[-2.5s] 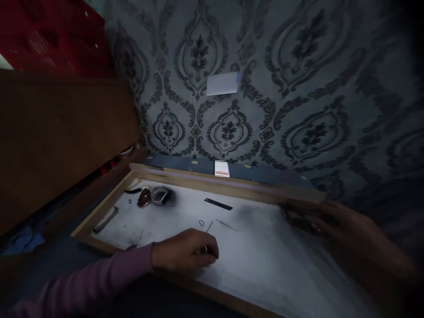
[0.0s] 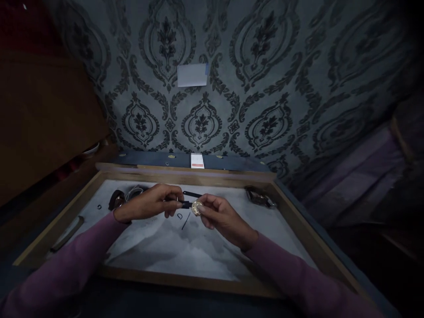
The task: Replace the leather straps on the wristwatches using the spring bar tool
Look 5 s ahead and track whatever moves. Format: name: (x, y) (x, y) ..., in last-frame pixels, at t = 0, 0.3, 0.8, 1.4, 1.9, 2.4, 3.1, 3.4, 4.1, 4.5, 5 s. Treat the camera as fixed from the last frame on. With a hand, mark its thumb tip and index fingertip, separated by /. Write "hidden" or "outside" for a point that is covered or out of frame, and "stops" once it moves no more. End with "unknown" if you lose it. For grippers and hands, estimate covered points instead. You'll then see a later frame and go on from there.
gold watch case: (197, 208) (196, 208) (196, 210) (197, 214) (196, 214) (195, 216) (194, 216) (196, 215) (198, 220) (190, 208) (173, 194)
black strap with gold clasp: (184, 204) (181, 205) (179, 207) (175, 220) (167, 227) (151, 228) hidden hidden hidden (163, 214) (163, 214)
left hand: (186, 205)/(182, 209) (180, 203)/(179, 207) (182, 205)/(180, 211) (190, 219)/(189, 218) (193, 219)/(188, 223) (183, 212)/(184, 216) (175, 204)/(175, 202) (189, 217)/(192, 215) (200, 222)/(202, 223) (195, 205)/(189, 209) (180, 191)/(175, 193)
right hand: (196, 205)/(196, 207) (195, 205)/(195, 208) (197, 205)/(199, 206) (195, 213)/(194, 206) (192, 217)/(191, 211) (193, 214)/(192, 209) (191, 220)/(190, 209) (192, 217)/(193, 209) (190, 212)/(192, 218) (201, 199)/(198, 198) (196, 213)/(197, 209)

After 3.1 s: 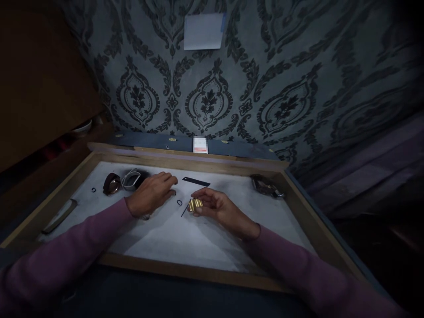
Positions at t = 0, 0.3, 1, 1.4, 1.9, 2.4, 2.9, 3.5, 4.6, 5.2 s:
gold watch case: (195, 205) (198, 204) (200, 209) (192, 197) (174, 181) (191, 192) (192, 198) (196, 206) (202, 214) (201, 213)
silver spring bar tool: hidden hidden hidden (206, 202) (196, 204) (206, 200) (211, 199) (215, 216) (222, 230) (221, 230)
left hand: (175, 190)/(175, 189) (190, 206)/(194, 204) (203, 212)/(205, 213) (198, 194)/(190, 198) (182, 178)/(175, 179) (203, 194)/(192, 197) (203, 200)/(195, 204) (209, 213)/(197, 215) (214, 221)/(201, 224) (210, 221)/(203, 224)
right hand: (193, 209)/(192, 197) (194, 206)/(195, 197) (191, 202)/(193, 206) (204, 187)/(201, 185) (198, 200)/(199, 197) (207, 199)/(207, 201) (209, 198)/(205, 201) (212, 208)/(209, 214) (216, 217)/(207, 219) (216, 217)/(206, 219)

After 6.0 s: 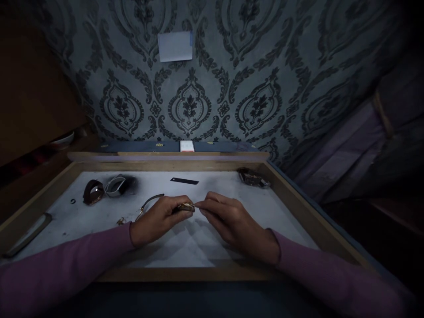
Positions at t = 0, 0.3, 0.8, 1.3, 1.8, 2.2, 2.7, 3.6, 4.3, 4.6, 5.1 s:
left hand: (194, 212)/(190, 219) (192, 213)/(188, 220) (195, 216)/(185, 222) (194, 212)/(191, 219) (193, 213)/(191, 219) (195, 216)/(189, 223) (195, 218)/(185, 220) (195, 218)/(198, 206) (192, 219)/(195, 212) (193, 222)/(196, 211) (191, 201)/(188, 216)
right hand: (203, 209)/(193, 213) (206, 211)/(195, 217) (204, 210)/(193, 213) (202, 209)/(192, 213) (202, 209)/(192, 215) (203, 213)/(190, 217) (202, 213)/(191, 218) (195, 212)/(198, 219) (194, 211)/(197, 216) (193, 211)/(196, 217) (196, 201)/(196, 208)

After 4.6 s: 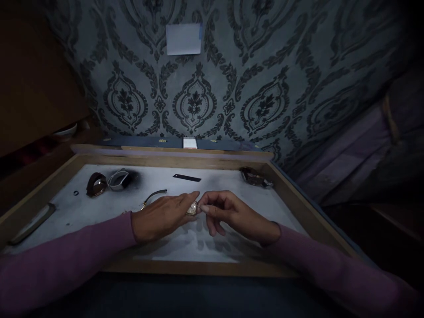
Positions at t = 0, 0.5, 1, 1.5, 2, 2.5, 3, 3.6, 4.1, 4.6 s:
gold watch case: (192, 208) (190, 198) (190, 203) (190, 203) (190, 204) (188, 203) (189, 208) (190, 205) (190, 203) (188, 202)
silver spring bar tool: (202, 208) (203, 199) (200, 202) (199, 202) (198, 204) (197, 205) (198, 209) (198, 206) stops
left hand: (196, 219)/(199, 208) (196, 197)/(191, 212) (199, 198)/(192, 211) (198, 197)/(192, 211) (198, 199)/(190, 212) (195, 202)/(186, 214) (198, 207)/(189, 218) (199, 203)/(191, 214) (195, 197)/(190, 211) (195, 196)/(188, 210)
right hand: (198, 207)/(201, 213) (201, 198)/(201, 204) (200, 203)/(197, 205) (201, 204)/(194, 206) (199, 206)/(192, 208) (198, 206)/(193, 211) (199, 210)/(193, 216) (199, 206)/(193, 211) stops

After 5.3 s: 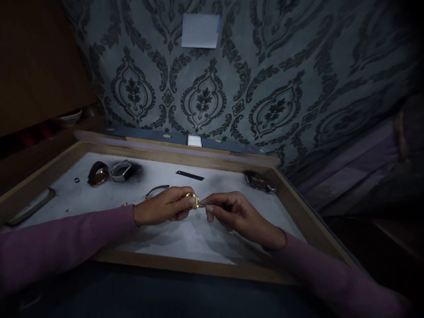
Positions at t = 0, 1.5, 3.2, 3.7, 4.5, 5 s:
gold watch case: (193, 201) (187, 190) (227, 180) (210, 193) (203, 197) (197, 196)
black strap with gold clasp: (151, 191) (151, 191) (151, 191) (151, 191) (155, 187) (183, 187)
left hand: (202, 198)/(190, 209) (196, 194)/(188, 200) (209, 208)/(209, 212) unknown
right hand: (203, 207)/(193, 208) (209, 200)/(202, 203) (224, 176)/(223, 173) (206, 189)/(211, 189) (197, 204)/(201, 199) (193, 202)/(193, 203)

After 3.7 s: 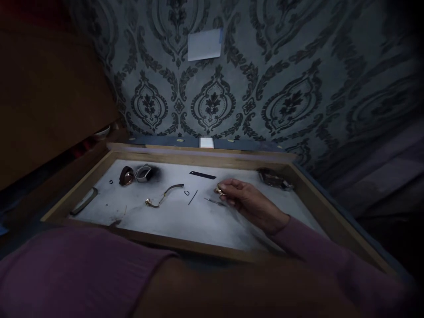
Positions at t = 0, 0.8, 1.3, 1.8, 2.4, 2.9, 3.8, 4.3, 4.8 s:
gold watch case: (221, 190) (215, 193) (208, 192) (204, 196) (206, 197) (206, 200) stops
black strap with gold clasp: (165, 193) (174, 186) (196, 183) (194, 184) (188, 183) (195, 198) (192, 195) (191, 192) (190, 190)
right hand: (217, 186)/(223, 187) (209, 198)/(213, 195) (205, 196)/(206, 198) (202, 199)/(203, 202) (203, 197)/(202, 202) (203, 203)/(202, 203) (207, 200)/(203, 205) stops

